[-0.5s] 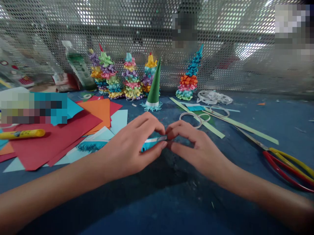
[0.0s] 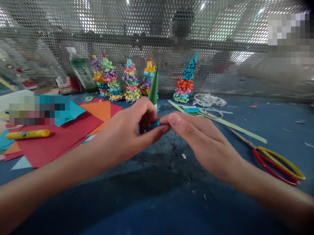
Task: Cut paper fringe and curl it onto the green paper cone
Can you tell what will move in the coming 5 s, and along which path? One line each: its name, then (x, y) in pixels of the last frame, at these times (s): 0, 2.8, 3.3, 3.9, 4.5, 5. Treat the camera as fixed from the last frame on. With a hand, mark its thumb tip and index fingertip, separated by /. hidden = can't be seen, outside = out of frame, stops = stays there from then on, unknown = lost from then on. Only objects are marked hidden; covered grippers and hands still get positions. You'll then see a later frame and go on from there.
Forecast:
green paper cone: (154, 90) (154, 90) (153, 93) (154, 95) (146, 92) (144, 91)
teal fringed paper strip: (154, 125) hidden (153, 109) (153, 111) (150, 113) (144, 112)

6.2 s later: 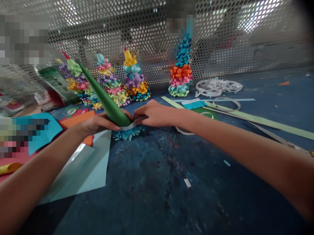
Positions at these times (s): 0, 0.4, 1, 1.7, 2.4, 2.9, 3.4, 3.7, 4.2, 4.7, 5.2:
green paper cone: (109, 106) (108, 118) stops
teal fringed paper strip: (126, 130) (132, 136) (98, 193) hidden hidden hidden (64, 208) (76, 212) (60, 210) outside hidden
right hand: (137, 123)/(135, 125) (139, 133)/(140, 135) (81, 186)/(84, 197) unknown

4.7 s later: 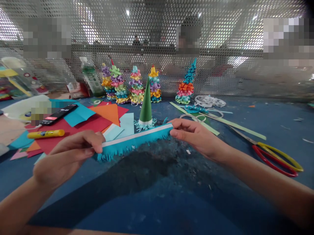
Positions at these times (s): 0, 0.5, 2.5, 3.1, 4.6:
teal fringed paper strip: (133, 142) (150, 146) (163, 115) (145, 121) (147, 125)
left hand: (90, 141)/(94, 152) (148, 160)/(154, 158) (157, 86)/(150, 90) (134, 117)/(132, 114) (138, 123)/(137, 121)
right hand: (170, 133)/(172, 135) (161, 157)/(160, 163) (166, 106)/(178, 117) (158, 124)/(157, 118) (157, 117)/(155, 118)

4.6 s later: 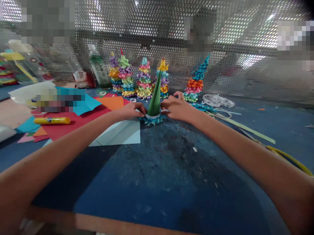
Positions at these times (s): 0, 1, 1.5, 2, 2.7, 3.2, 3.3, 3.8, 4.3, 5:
green paper cone: (155, 101) (155, 101) (151, 100) (149, 100) (147, 99) (150, 98) (149, 97) (146, 97) stops
teal fringed paper strip: (154, 119) (153, 120) (151, 121) (150, 122) (151, 120) (150, 119) (149, 118) stops
left hand: (145, 116)/(144, 114) (146, 109)/(147, 107) (147, 106)/(148, 109) unknown
right hand: (164, 112)/(162, 113) (161, 114)/(157, 113) (159, 116)/(156, 115) (155, 116)/(157, 116) (161, 111)/(158, 112) (158, 114)/(155, 116) (156, 115)/(155, 116) (152, 115)/(153, 114) (155, 113)/(157, 114) (156, 113)/(154, 113)

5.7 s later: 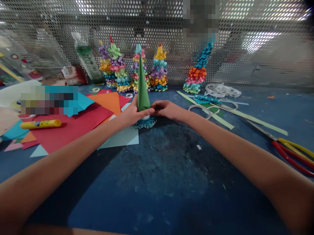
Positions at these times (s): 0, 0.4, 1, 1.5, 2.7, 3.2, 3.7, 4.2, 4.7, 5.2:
green paper cone: (143, 92) (154, 83) (166, 79) (166, 67) (155, 82) (163, 79) (172, 83) stops
teal fringed paper strip: (146, 120) (151, 110) (166, 99) (160, 91) (135, 103) (144, 99) (169, 102) stops
light blue taped paper strip: hidden (111, 135) (111, 135) (111, 135) (111, 135) (111, 135) (111, 135) (113, 132) (178, 134) (172, 166)
left hand: (153, 111)/(147, 99) (143, 88)/(140, 90) (147, 111)/(148, 113) (154, 109)/(154, 114) (134, 85)/(143, 87) (136, 85)/(151, 84) (121, 83)/(125, 83) (111, 142)/(113, 129) (180, 135)/(173, 135) (188, 151)/(179, 154)
right hand: (151, 114)/(152, 113) (158, 106)/(158, 105) (175, 87)/(175, 85) (155, 72)/(157, 70) (140, 104)/(146, 113) (144, 89)/(142, 93) (165, 95)/(168, 81) (190, 84)/(194, 63) (184, 133)/(184, 133) (184, 158)/(200, 164)

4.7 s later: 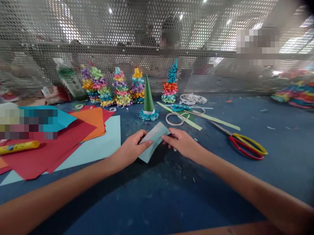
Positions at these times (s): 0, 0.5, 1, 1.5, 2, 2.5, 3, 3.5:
light blue taped paper strip: (153, 141) (146, 172) (142, 174) (145, 164) (140, 157) (133, 152) (130, 151) (122, 146)
red and yellow scissors: (232, 136) (232, 136) (232, 136) (232, 136) (231, 135) (243, 124) (171, 127) (176, 139)
left hand: (154, 142)/(150, 142) (158, 154)/(154, 159) (158, 158)/(154, 160) (158, 151)/(157, 152) (154, 143)/(152, 146) (148, 135)/(149, 135) (139, 132)/(149, 135) (129, 131)/(139, 133)
right hand: (159, 139)/(160, 139) (159, 161)/(172, 164) (155, 155)/(167, 167) (220, 138)/(221, 141) (237, 139)/(236, 138) (231, 126)/(243, 141) (165, 134)/(174, 136) (168, 149)/(179, 150)

